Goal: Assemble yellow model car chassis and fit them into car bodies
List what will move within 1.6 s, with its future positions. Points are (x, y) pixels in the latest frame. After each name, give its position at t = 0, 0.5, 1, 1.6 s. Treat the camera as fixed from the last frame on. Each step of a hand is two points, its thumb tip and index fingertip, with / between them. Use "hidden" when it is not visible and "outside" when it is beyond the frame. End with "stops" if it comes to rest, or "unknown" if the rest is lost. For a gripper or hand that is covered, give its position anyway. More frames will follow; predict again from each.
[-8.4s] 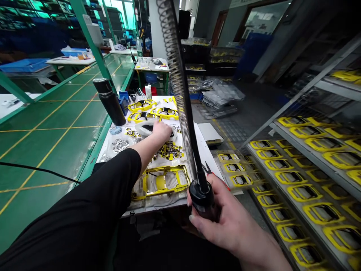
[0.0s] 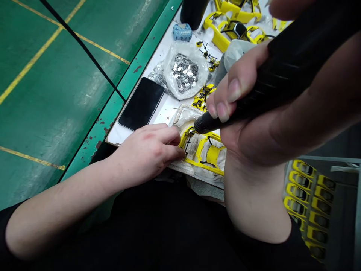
black electric screwdriver: (271, 79) (253, 79) hidden hidden

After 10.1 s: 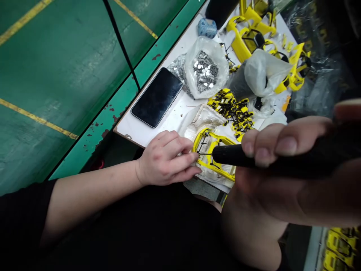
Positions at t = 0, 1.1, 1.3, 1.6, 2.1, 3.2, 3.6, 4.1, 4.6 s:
yellow model car body: (219, 156) (280, 174) (321, 198) (324, 238) (307, 243) outside (322, 270) (314, 261) (317, 263)
left hand: (201, 174)/(198, 157) (216, 176)/(224, 142) (284, 217)/(298, 168) (312, 243)/(326, 221) (302, 247)/(321, 241) outside outside outside outside

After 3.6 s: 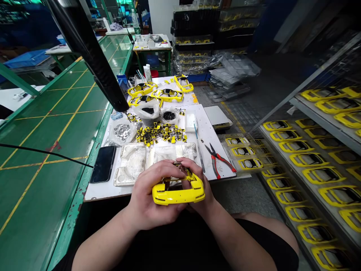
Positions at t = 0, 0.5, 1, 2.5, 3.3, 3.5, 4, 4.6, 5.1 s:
yellow model car body: (178, 187) (179, 186) (178, 185) (180, 237) (190, 240) (195, 242) (197, 241) (199, 240) (203, 240)
red-handled pliers: (217, 158) (217, 158) (217, 158) (217, 160) (232, 210) (217, 209) (211, 207) (210, 206) (206, 202)
left hand: (192, 208)/(188, 179) (188, 201)/(188, 183) (190, 207)/(186, 178) (160, 195)/(182, 180) (172, 205)/(188, 182) (177, 229)/(192, 182) (189, 224)/(188, 191) (205, 234)/(191, 184) (213, 226)/(200, 193)
right hand: (182, 177)/(183, 164) (181, 176)/(184, 164) (182, 176)/(183, 164) (212, 170)/(222, 157) (229, 214)/(223, 197) (220, 221)/(211, 201) (211, 220)/(204, 200) (208, 215)/(202, 200) (211, 215)/(205, 200)

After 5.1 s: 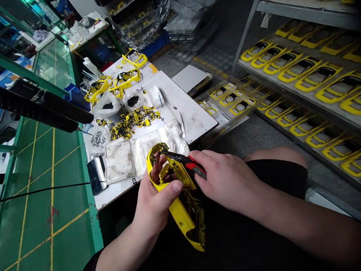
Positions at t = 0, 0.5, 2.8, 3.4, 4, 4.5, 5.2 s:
yellow model car body: (177, 196) (177, 196) (139, 189) (82, 151) (132, 157) (143, 164) (145, 156)
red-handled pliers: (187, 162) (185, 162) (170, 220) (201, 126) (187, 117) stops
left hand: (180, 180)/(170, 158) (181, 180)/(171, 160) (164, 262)/(114, 171) (93, 175)/(60, 123) (133, 151)/(137, 146) (144, 188)/(121, 159) (143, 187)/(127, 151)
right hand: (198, 170)/(190, 161) (196, 169)/(188, 156) (185, 210)/(163, 197) (203, 140)/(202, 122) (166, 157)/(153, 132) (157, 152)/(146, 142) (156, 148)/(147, 138)

